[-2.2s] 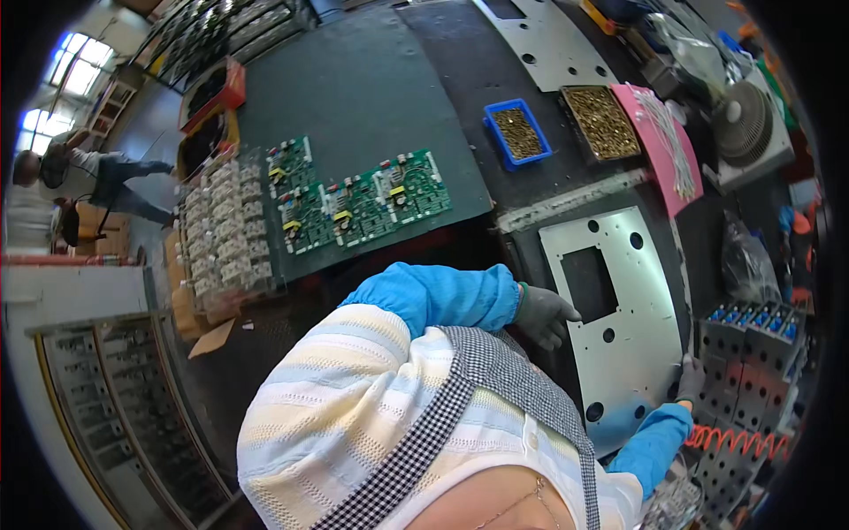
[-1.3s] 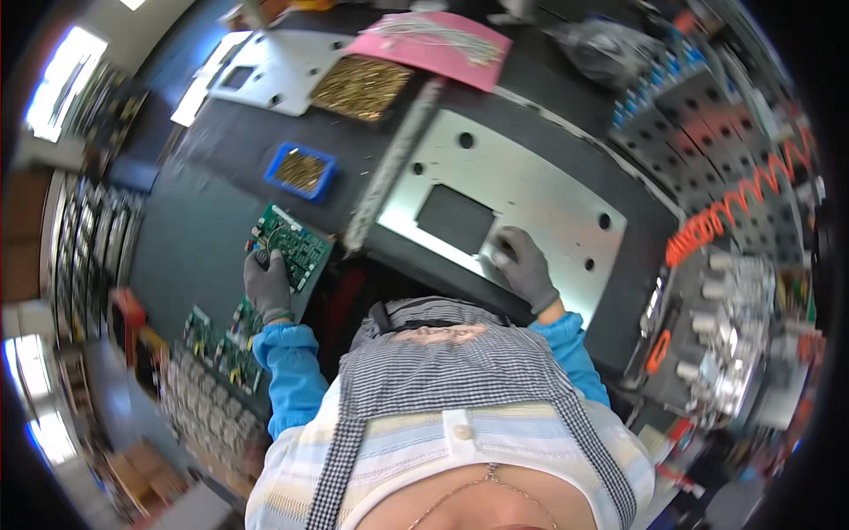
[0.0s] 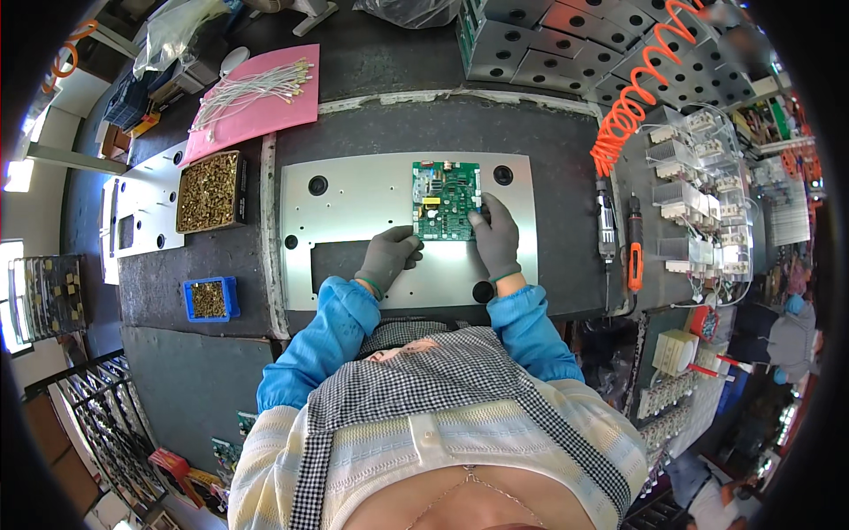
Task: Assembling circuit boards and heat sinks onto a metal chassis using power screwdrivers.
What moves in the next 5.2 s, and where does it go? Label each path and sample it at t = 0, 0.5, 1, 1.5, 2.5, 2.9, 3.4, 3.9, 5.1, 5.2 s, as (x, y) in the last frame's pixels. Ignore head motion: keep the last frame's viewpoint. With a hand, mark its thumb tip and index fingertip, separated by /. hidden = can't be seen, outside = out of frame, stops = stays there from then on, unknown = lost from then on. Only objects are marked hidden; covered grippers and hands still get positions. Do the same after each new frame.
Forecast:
silver pneumatic screwdriver: (606, 225) (606, 225) (606, 225) (606, 225) (606, 225) (602, 217) (702, 290) (630, 276) (603, 189) (589, 177)
left hand: (417, 240)/(420, 233) (415, 239)/(417, 235) (413, 238)/(415, 235) (347, 214)/(353, 210) (370, 67)/(385, 69) (351, 93)/(368, 93) (356, 186)/(370, 190) (411, 231)/(416, 245) (402, 248)/(392, 237) (403, 249)/(395, 239)
right hand: (473, 215)/(483, 195) (475, 216)/(481, 197) (474, 212)/(478, 194) (483, 210)/(486, 194) (587, 250)/(617, 246) (583, 233)/(604, 226) (640, 277)/(664, 214) (548, 264)/(585, 207) (572, 163)/(603, 149) (555, 154)/(590, 140)

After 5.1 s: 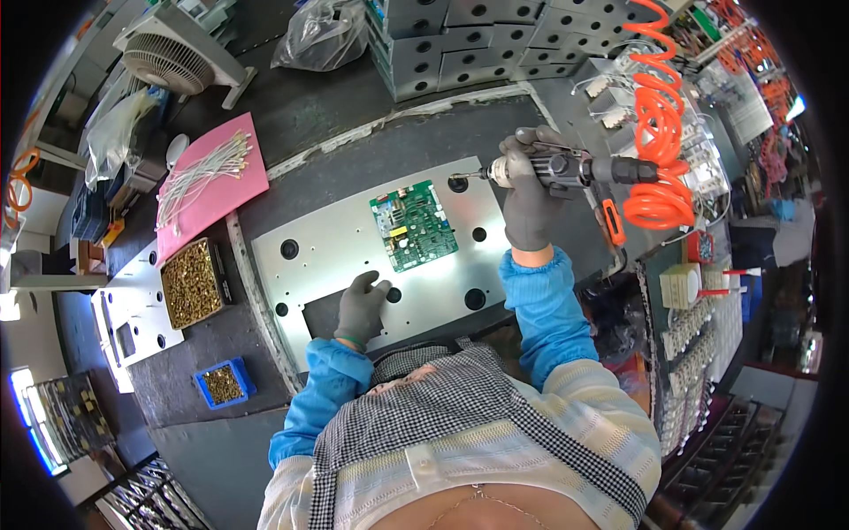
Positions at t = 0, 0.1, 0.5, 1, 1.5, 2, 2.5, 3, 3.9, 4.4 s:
silver pneumatic screwdriver: (550, 168) (530, 159) (488, 140) (381, 199) (374, 306) (510, 180) (519, 193) stops
orange and black electric screwdriver: (609, 216) (609, 216) (609, 216) (609, 216) (609, 216) (609, 216) (609, 216) (609, 216) (623, 203) (620, 224)
left hand: (386, 283)/(374, 275) (387, 283)/(378, 276) (393, 273)/(393, 277) (353, 242)/(386, 242) (333, 271)/(346, 270) (183, 284)/(187, 277) (238, 367)/(216, 369) (235, 364)/(227, 362) (228, 351)/(227, 358) (210, 361)/(210, 347)
right hand: (514, 152)/(540, 127) (496, 149)/(525, 122) (458, 149)/(481, 120) (487, 175)/(494, 133) (500, 189)/(502, 154) (535, 185)/(539, 156) (594, 189)/(607, 185) (592, 211)/(592, 189) (555, 205)/(556, 176) (663, 236)/(614, 146)

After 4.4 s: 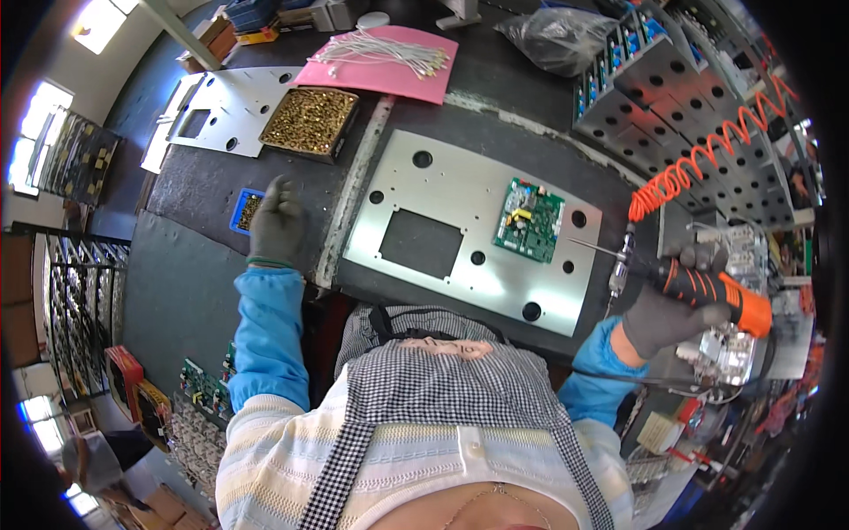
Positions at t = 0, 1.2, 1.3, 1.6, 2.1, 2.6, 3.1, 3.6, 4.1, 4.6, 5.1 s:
orange and black electric screwdriver: (706, 291) (640, 269) (639, 270) (642, 263) (638, 266) (634, 265) (665, 227) (649, 198) (636, 164) (665, 195) (625, 231)
left hand: (272, 187)/(282, 176) (492, 276)/(489, 264) (493, 275)/(489, 263) (493, 271)/(491, 259) (493, 271)/(492, 260) (493, 266)/(489, 255) (477, 244)/(477, 245) (488, 245)/(481, 248) (489, 244)/(481, 250) (483, 233)/(486, 230) (492, 255)/(487, 252)
right hand: (723, 321)/(718, 250) (634, 266)/(644, 227) (631, 266)/(644, 228) (644, 261)/(648, 226) (643, 261)/(647, 231) (640, 255)/(640, 233) (646, 204)/(647, 197) (621, 180)/(625, 183) (591, 163)/(605, 156) (627, 184)/(641, 158) (595, 233)/(618, 193)

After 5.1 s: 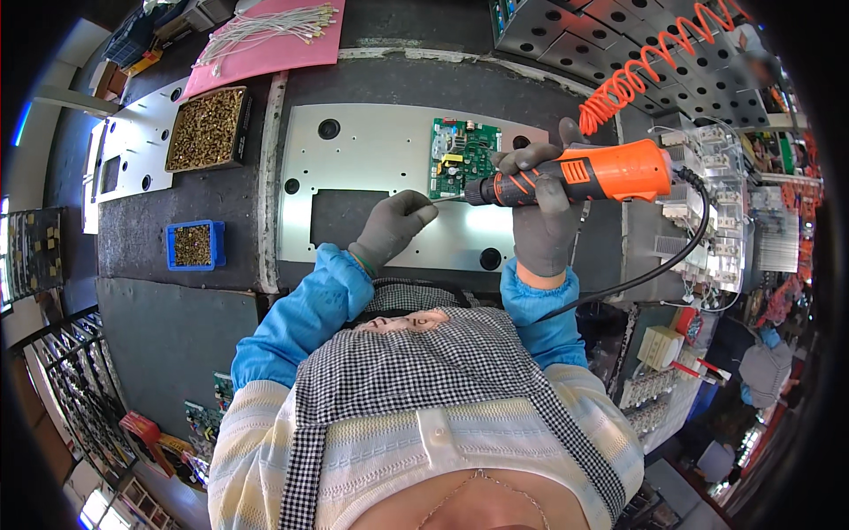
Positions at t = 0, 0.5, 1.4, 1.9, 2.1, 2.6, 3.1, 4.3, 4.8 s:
orange and black electric screwdriver: (577, 175) (573, 170) (499, 177) (556, 166) (560, 172) (559, 165) (567, 117) (547, 114) (539, 154)
left hand: (433, 213)/(429, 208) (433, 219)/(425, 208) (403, 199)/(411, 199) (415, 208)/(420, 198) (415, 204)/(422, 200) (421, 214)/(422, 206) (394, 202)/(397, 193) (391, 182)/(405, 187) (396, 181)/(406, 189)
right hand: (539, 180)/(562, 123) (544, 169)/(561, 126) (431, 192)/(451, 151) (494, 177)/(529, 113) (512, 175)/(543, 122) (535, 158)/(548, 126) (531, 98)/(566, 84) (501, 124)/(528, 62) (510, 147)/(538, 114)

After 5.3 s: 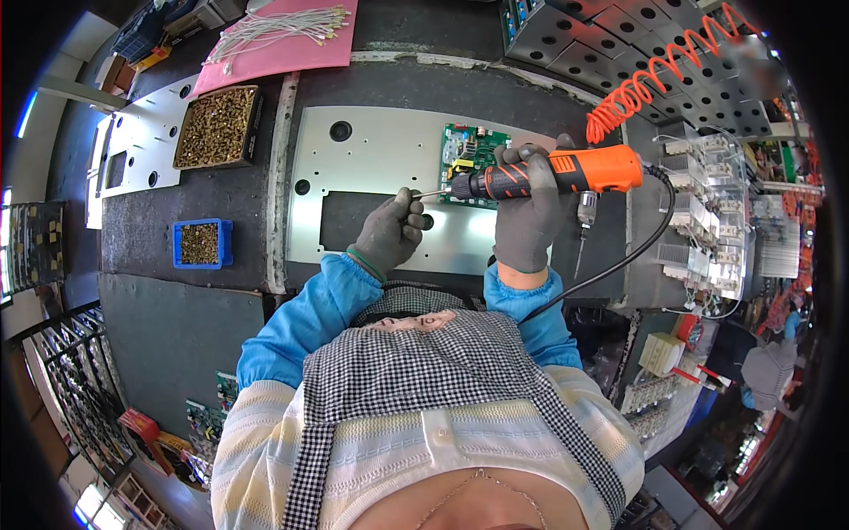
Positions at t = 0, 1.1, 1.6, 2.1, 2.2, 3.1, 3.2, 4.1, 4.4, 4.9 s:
silver pneumatic screwdriver: (588, 205) (588, 205) (588, 205) (588, 205) (588, 205) (588, 205) (588, 205) (588, 205) (586, 198) (463, 313)
orange and black electric screwdriver: (554, 174) (618, 225) (589, 224) (590, 196) (598, 198) (678, 286) (651, 266) (617, 256) stops
left hand: (403, 190)/(413, 197) (407, 224)/(418, 213) (409, 230)/(420, 215) (311, 222)/(317, 204) (273, 225)/(272, 209) (217, 145)/(206, 146) (221, 152)/(217, 152) (191, 142)/(194, 142) (186, 150)/(193, 139) (234, 177)/(247, 167)
right hand: (535, 165)/(560, 136) (595, 210)/(628, 195) (536, 217)/(576, 176) (545, 202)/(568, 170) (554, 201)/(579, 166) (655, 253)/(666, 251) (624, 258)/(648, 248) (592, 203)/(582, 183) (587, 206)/(584, 197) (516, 256)/(489, 225)

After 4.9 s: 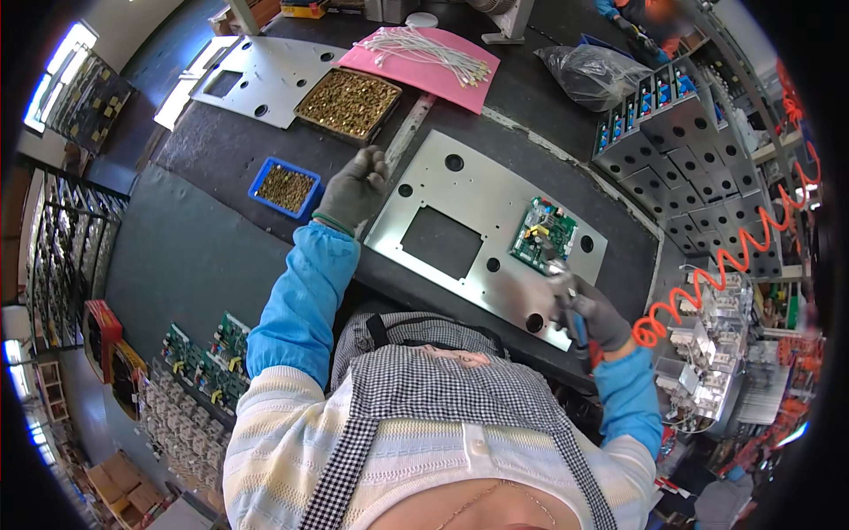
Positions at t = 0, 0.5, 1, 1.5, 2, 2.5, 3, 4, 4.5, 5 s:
silver metal chassis plate: (490, 232) (490, 232) (490, 232) (490, 232) (490, 232) (490, 232) (490, 232) (598, 259) (656, 255) (656, 255)
green circuit board: (544, 236) (544, 236) (544, 236) (544, 236) (544, 236) (544, 236) (544, 236) (600, 245) (625, 240) (625, 240)
silver pneumatic screwdriver: (570, 302) (298, 332) (278, 347) (411, 371) (603, 365) (616, 354) (581, 328) (733, 318) (717, 292) (716, 287)
gray metal heat sink housing with blue parts: (690, 83) (690, 83) (690, 83) (690, 83) (690, 83) (690, 83) (690, 83) (690, 83) (685, 98) (665, 69)
left hand: (359, 150)/(373, 148) (275, 238)/(293, 244) (285, 237)/(300, 243) (381, 229)/(396, 239) (473, 226)/(485, 237) (518, 224)/(518, 233) (474, 220)/(475, 222) (521, 241)/(492, 212) (687, 113)/(685, 94) (690, 97)/(669, 76)
right hand: (570, 307)/(550, 282) (377, 338)/(363, 284) (364, 358)/(364, 303) (454, 365)/(433, 329) (570, 363)/(538, 333) (577, 361)/(550, 331) (542, 348)/(525, 308) (663, 331)/(667, 277) (649, 319)/(665, 269) (646, 320)/(664, 267)

